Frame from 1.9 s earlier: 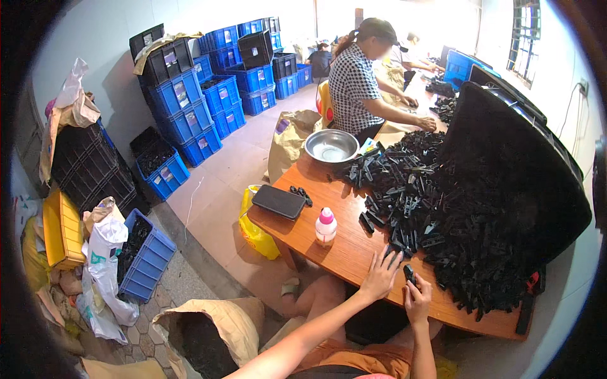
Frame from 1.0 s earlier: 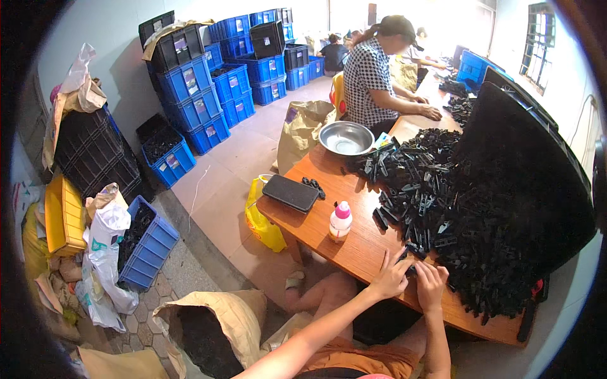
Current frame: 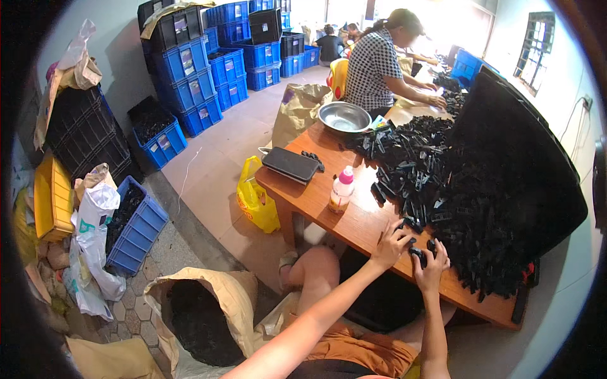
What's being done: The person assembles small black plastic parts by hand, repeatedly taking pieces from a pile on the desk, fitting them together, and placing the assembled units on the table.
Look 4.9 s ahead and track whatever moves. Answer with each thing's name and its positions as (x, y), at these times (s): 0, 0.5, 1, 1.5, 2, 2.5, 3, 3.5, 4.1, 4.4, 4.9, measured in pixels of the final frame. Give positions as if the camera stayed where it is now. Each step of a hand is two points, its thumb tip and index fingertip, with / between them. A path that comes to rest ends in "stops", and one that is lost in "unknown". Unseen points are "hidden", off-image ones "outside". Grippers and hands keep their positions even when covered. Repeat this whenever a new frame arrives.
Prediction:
black plastic clip: (418, 255) (419, 253) (418, 259) (416, 256) (409, 256) (407, 258) (410, 260) (406, 271) (409, 271) (409, 270) hidden
black plastic clip: (411, 243) (408, 245) (409, 247) (407, 238) (407, 238) (407, 238) (407, 238) (407, 238) (407, 238) (407, 238) (411, 255)
small black plastic cap: hidden hidden hidden hidden hidden hidden (451, 260) (427, 277) (415, 275) hidden hidden
left hand: (408, 244)/(411, 236) (411, 253)/(418, 243) (405, 250)/(410, 237) (388, 241)/(387, 227) (388, 248)/(394, 234) (397, 266)/(405, 252) (401, 271)/(408, 252) (395, 268)/(405, 260) (397, 271)/(405, 262) (399, 273)/(407, 261) (398, 257)/(407, 242)
right hand: (416, 257)/(424, 251) (417, 256)/(422, 249) (417, 261)/(423, 255) (417, 268)/(427, 256) (414, 269)/(421, 255) (447, 259)/(459, 253) (448, 264)/(455, 258) (424, 282)/(431, 274) (417, 283)/(421, 272) (412, 281)/(416, 270) (427, 270)/(436, 260)

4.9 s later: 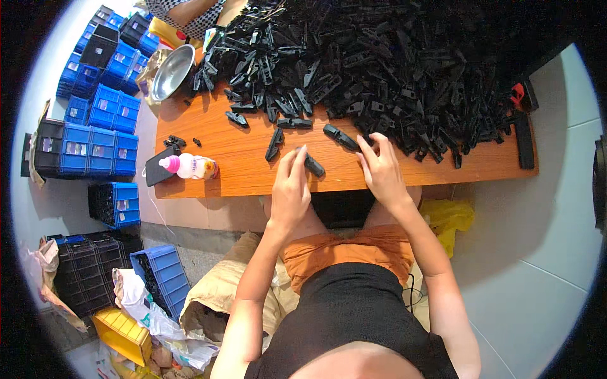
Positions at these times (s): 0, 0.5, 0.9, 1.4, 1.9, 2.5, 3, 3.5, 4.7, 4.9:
black plastic clip: (313, 166) (326, 169) (323, 171) (321, 177) hidden hidden hidden hidden hidden hidden
black plastic clip: (340, 137) (340, 137) (340, 137) (340, 137) (331, 139) (321, 161) (327, 168) (334, 169) (324, 156) (321, 179)
small black plastic cap: hidden (352, 155) (338, 171) hidden hidden hidden hidden hidden hidden hidden
small black plastic cap: hidden hidden hidden hidden (362, 149) (354, 154) (340, 165) hidden hidden hidden
left hand: (306, 171)/(302, 148) (317, 177)/(316, 160) (316, 179)/(312, 161) (318, 180)/(318, 155) (341, 166)/(337, 149) (315, 170)/(309, 155) (323, 171)/(322, 159) (319, 175)/(321, 160) (320, 160)/(316, 140) (298, 156)/(290, 142)
right hand: (359, 158)/(362, 140) (357, 164)/(354, 149) (344, 176)/(338, 160) (336, 188)/(329, 173) (374, 154)/(363, 135) (361, 161)/(358, 153) (344, 171)/(337, 160) (345, 176)/(340, 161) (332, 159)/(327, 143) (335, 181)/(331, 167)

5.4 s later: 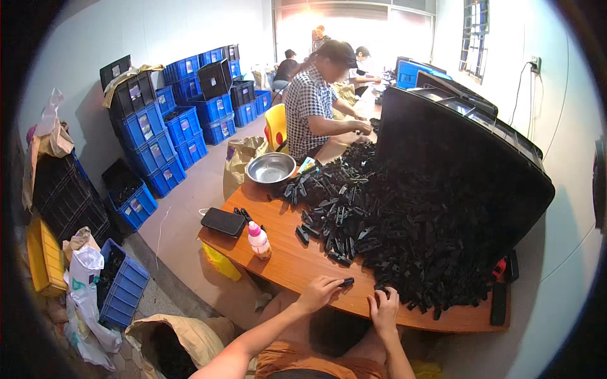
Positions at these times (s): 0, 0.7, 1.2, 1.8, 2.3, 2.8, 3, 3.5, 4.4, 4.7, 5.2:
black plastic clip: (346, 282) (349, 290) (346, 297) (343, 300) (344, 306) stops
black plastic clip: (340, 259) (340, 259) (340, 259) (340, 259) (336, 268) (351, 292) (356, 293) (353, 294) (353, 300) stops
black plastic clip: hidden hidden (353, 250) (353, 250) (353, 250) (353, 250) (353, 250) (353, 250) (348, 251) (343, 271) (353, 275)
small black plastic cap: (380, 288) (367, 291) (352, 300) hidden hidden hidden hidden hidden hidden hidden hidden
left hand: (339, 290)/(342, 280) (340, 294)/(342, 285) (335, 300)/(338, 292) (342, 283)/(348, 274) (336, 279)/(331, 275) (342, 296)/(346, 285) (344, 296)/(349, 285) (343, 295)/(348, 287) (336, 258)/(338, 250) (332, 274)/(333, 266) (341, 278)/(343, 270)
right hand: (371, 298)/(378, 291) (370, 297)/(374, 289) (354, 306)/(358, 296) (352, 306)/(355, 295) (366, 295)/(361, 282) (361, 301)/(367, 293) (373, 296)/(377, 287) (362, 301)/(365, 290) (372, 290)/(377, 279) (375, 293)/(377, 281) (372, 284)/(374, 274)

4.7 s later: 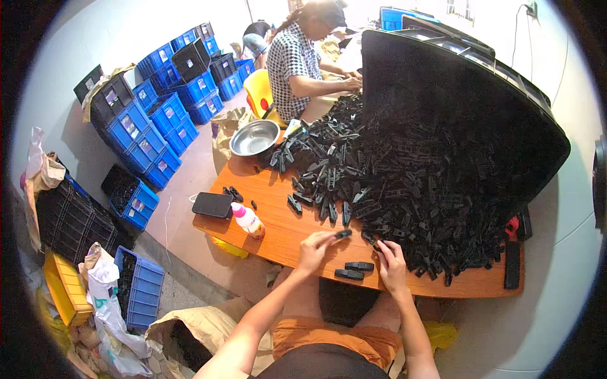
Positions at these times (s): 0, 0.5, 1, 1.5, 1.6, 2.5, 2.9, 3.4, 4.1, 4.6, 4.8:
black plastic clip: (342, 234) (355, 237) (354, 244) (350, 244) (350, 246) (352, 271) stops
black plastic clip: (346, 213) (346, 213) (346, 213) (346, 213) (346, 213) (346, 211) (347, 235) (358, 251) (351, 260) stops
black plastic clip: (333, 213) (333, 213) (333, 213) (333, 213) (333, 213) (336, 221) (337, 225) (336, 227) (338, 226) (335, 233) (336, 237)
small black plastic cap: (376, 246) (372, 238) (366, 244) (359, 250) (359, 253) hidden hidden hidden hidden hidden hidden
small black plastic cap: hidden hidden hidden hidden hidden (363, 237) (375, 254) (367, 253) hidden hidden hidden
left hand: (332, 237)/(333, 228) (343, 240)/(344, 231) (338, 245)/(355, 235) (341, 250)/(343, 240) (341, 250)/(342, 239) (348, 222)/(346, 212) (339, 248)/(340, 236) (345, 259)/(349, 247) (334, 239)/(335, 226) (333, 244)/(329, 232) (332, 238)/(337, 225)
right hand: (381, 253)/(381, 241) (376, 244)/(377, 234) (362, 265)/(361, 254) (362, 258)/(364, 246) (361, 259)/(363, 248) (364, 241)/(368, 229) (376, 256)/(381, 248) (371, 258)/(373, 247) (364, 261)/(364, 250) (388, 253)/(388, 242) (387, 251)/(388, 242)

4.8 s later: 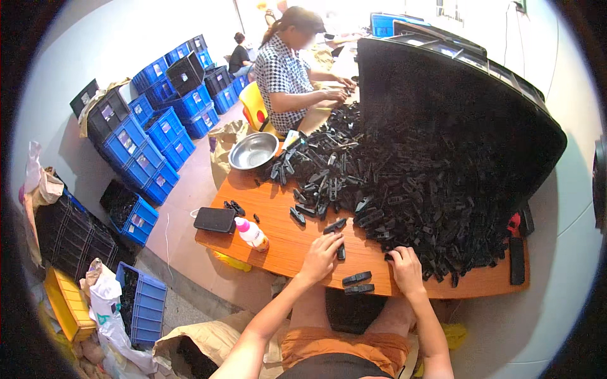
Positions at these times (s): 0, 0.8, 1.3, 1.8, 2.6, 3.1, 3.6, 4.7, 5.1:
black plastic clip: (340, 251) (352, 257) (360, 261) (362, 262) hidden hidden hidden hidden hidden
black plastic clip: (335, 226) (335, 226) (335, 226) (335, 226) (343, 242) (338, 257) (339, 257) (356, 265) (360, 266)
small black plastic cap: (389, 257) (377, 256) (369, 256) (369, 264) hidden hidden hidden hidden hidden
small black plastic cap: hidden hidden hidden hidden hidden (382, 247) (361, 264) (363, 269) hidden
left hand: (336, 252)/(341, 239) (355, 259)/(354, 251) (352, 265)/(354, 255) (352, 267)/(354, 256) (337, 251)/(329, 250) (330, 264)/(336, 244) (326, 257)/(331, 247) (342, 270)/(343, 251) (350, 270)/(353, 256)
right hand: (392, 262)/(392, 253) (382, 249)/(381, 241) (371, 263)/(369, 255) (369, 268)/(374, 252) (376, 245)/(379, 234) (384, 252)/(387, 244) (361, 271)/(360, 259) (365, 275)/(366, 264) (367, 265)/(367, 255)

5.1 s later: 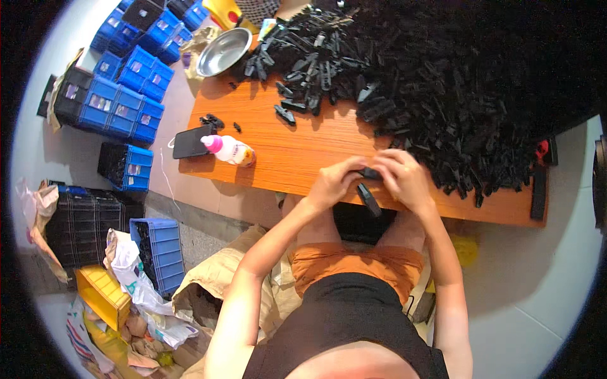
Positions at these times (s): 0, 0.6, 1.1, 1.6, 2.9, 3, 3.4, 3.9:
black plastic clip: (285, 115) (281, 114) (356, 169) (355, 169) hidden hidden hidden hidden
black plastic clip: hidden hidden hidden hidden (336, 151) (348, 156) (373, 173) (369, 181)
small black plastic cap: hidden hidden (385, 158) (366, 169) hidden hidden hidden hidden
left hand: (357, 176)/(360, 159) (303, 125)/(293, 114) (347, 173)/(349, 161) (345, 172)/(346, 153) (355, 172)/(345, 157) (367, 178)/(359, 159) (366, 181)/(370, 166) (359, 186)/(363, 170)
right hand: (378, 170)/(378, 157) (388, 156)/(389, 150) (382, 162)/(379, 147) (372, 176)/(370, 162) (416, 164)/(440, 150) (417, 165)/(451, 151) (394, 162)/(399, 144) (398, 163)/(401, 154)

